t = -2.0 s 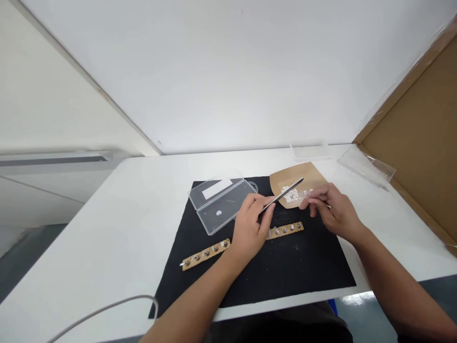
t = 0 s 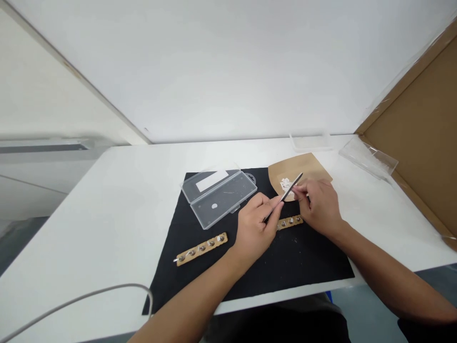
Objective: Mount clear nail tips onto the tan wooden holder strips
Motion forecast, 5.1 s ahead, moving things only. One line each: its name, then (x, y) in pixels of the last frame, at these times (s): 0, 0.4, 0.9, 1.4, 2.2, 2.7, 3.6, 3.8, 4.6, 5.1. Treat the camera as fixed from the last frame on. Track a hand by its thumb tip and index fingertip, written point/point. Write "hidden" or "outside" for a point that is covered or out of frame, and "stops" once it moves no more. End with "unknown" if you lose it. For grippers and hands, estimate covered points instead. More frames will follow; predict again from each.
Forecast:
dark curved nail file: (284, 196) (286, 194) (285, 194) (263, 184) (241, 190) stops
clear nail tip: (293, 189) (295, 187) (295, 185) (291, 190) (286, 207) (290, 214) (289, 215) (289, 215) (286, 224) (282, 224)
left hand: (281, 204)/(289, 198) (281, 204)/(289, 199) (281, 204)/(288, 201) (260, 192)/(263, 189) (282, 208)/(285, 208) (289, 212)/(283, 210) (292, 218)/(277, 212) (292, 218)/(275, 215) (276, 210)/(264, 219) (273, 216)/(264, 221)
right hand: (297, 187)/(299, 195) (297, 186)/(299, 193) (295, 186)/(299, 195) (293, 188)/(297, 193) (288, 209)/(297, 218) (288, 218)/(297, 225) (280, 221)/(292, 213) (281, 221)/(291, 214) (282, 240)/(290, 221) (280, 237)/(287, 219)

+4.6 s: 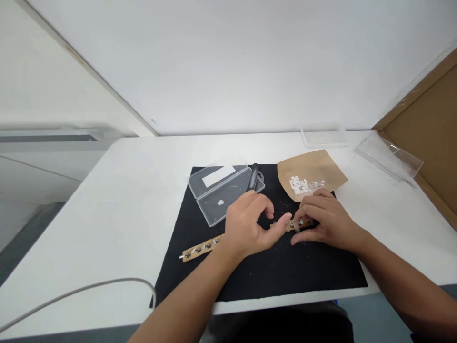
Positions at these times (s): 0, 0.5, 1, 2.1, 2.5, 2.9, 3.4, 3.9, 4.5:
left hand: (286, 212)/(273, 220) (284, 218)/(273, 223) (286, 223)/(275, 215) (285, 219)/(275, 214) (287, 221)/(278, 215) (294, 234)/(296, 231) (297, 230)/(297, 230) (299, 237)/(303, 227) (303, 240)/(299, 227)
right hand: (290, 243)/(300, 223) (289, 239)/(296, 220) (287, 234)/(295, 219) (293, 237)/(293, 218) (293, 234)/(295, 220) (296, 227)/(298, 221) (325, 206)/(323, 201) (378, 181)/(377, 184) (356, 202)/(370, 200)

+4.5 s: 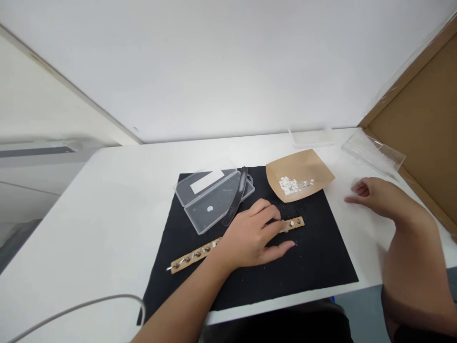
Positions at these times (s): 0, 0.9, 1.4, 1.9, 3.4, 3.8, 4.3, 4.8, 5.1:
clear plastic strip of nail tips: hidden (320, 165) (271, 186) (286, 187) (288, 209) (285, 209) (284, 209) (290, 206) (326, 170)
clear nail tip: hidden hidden hidden hidden hidden (272, 200) (269, 207) (267, 214) (266, 218)
left hand: (292, 242)/(288, 228) (280, 220)/(284, 217) (297, 236)/(285, 212) (299, 244)/(293, 221) (276, 214)/(278, 213) (274, 210)/(274, 212) (275, 213)/(271, 206) (273, 213)/(278, 215) (259, 205)/(265, 204)
right hand: (345, 199)/(358, 196) (338, 182)/(329, 179) (294, 215)/(291, 212) (298, 219)/(299, 217) (289, 219)/(289, 210) (288, 214)/(285, 201) (292, 211)/(284, 197) (299, 206)/(291, 193) (333, 177)/(334, 162)

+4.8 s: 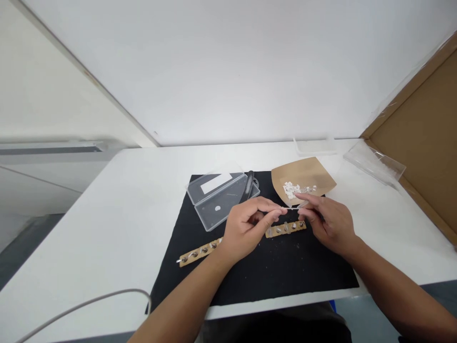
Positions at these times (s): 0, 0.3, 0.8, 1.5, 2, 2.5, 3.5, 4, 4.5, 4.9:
dark curved nail file: (246, 194) (246, 194) (246, 194) (246, 194) (246, 194) (246, 194) (293, 198) (289, 199) (288, 202) (286, 203)
clear plastic strip of nail tips: (293, 207) (328, 175) hidden hidden hidden hidden hidden hidden hidden hidden
clear nail tip: (272, 214) (270, 218) (272, 217) (275, 203) (285, 209) (304, 195) (304, 190) (300, 191) (297, 190) (291, 199)
left hand: (279, 212)/(283, 214) (265, 206)/(270, 205) (271, 223)/(273, 218) (271, 204)/(274, 204) (284, 212)/(284, 220) (253, 197)/(243, 202) (288, 205)/(290, 195) (287, 205)/(290, 197) (288, 206)/(291, 200) (288, 207)/(292, 202)
right hand: (302, 207)/(295, 194) (334, 182)/(335, 169) (359, 179)/(360, 175) (332, 185)/(333, 176) (288, 213)/(283, 211) (309, 192)/(312, 193) (306, 191)/(306, 193) (302, 190)/(303, 193) (300, 193)/(300, 197) (297, 194)/(298, 200)

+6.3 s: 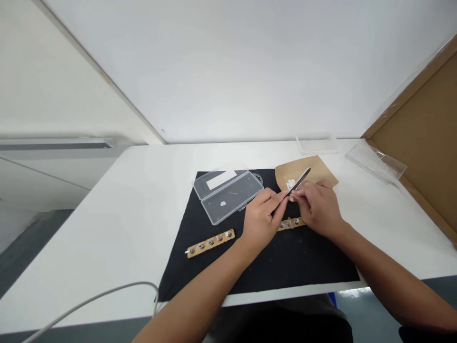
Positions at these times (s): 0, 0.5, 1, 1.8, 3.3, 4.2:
dark curved nail file: (291, 190) (295, 187) (290, 190) (291, 195) (288, 196) (245, 180)
clear nail tip: (291, 193) (301, 188) (301, 186) (307, 181) (296, 192) (298, 187)
left hand: (287, 199)/(292, 194) (286, 200)/(293, 189) (283, 199)/(286, 184) (290, 201)/(296, 197) (289, 202)/(295, 197) (247, 182)/(248, 177)
right hand: (296, 192)/(299, 200) (303, 189)/(305, 192) (303, 187)/(305, 190) (306, 184)/(306, 188) (301, 187)/(303, 192) (299, 188)/(304, 192)

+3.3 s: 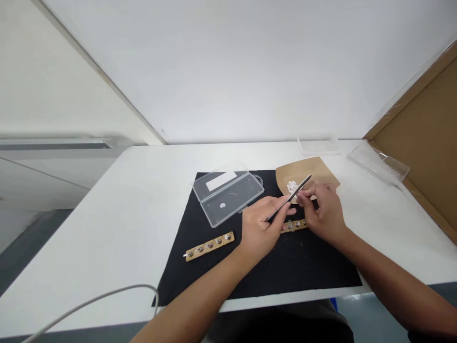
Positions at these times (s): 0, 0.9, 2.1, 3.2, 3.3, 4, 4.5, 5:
dark curved nail file: (289, 198) (245, 181) (243, 189) stops
clear nail tip: (298, 193) (300, 188) (293, 206) (307, 217) stops
left hand: (290, 204)/(296, 199) (247, 183)/(248, 178) (293, 208)/(288, 203) (300, 229)/(297, 219) (301, 233)/(297, 222) (301, 235)/(294, 219) (302, 235)/(294, 220) (301, 235)/(293, 224)
right hand: (302, 189)/(304, 194) (301, 190)/(306, 194) (289, 212)/(300, 210) (304, 228)/(305, 215) (305, 231)/(307, 218) (304, 233)/(307, 221) (303, 232)/(307, 221) (307, 226)/(305, 218)

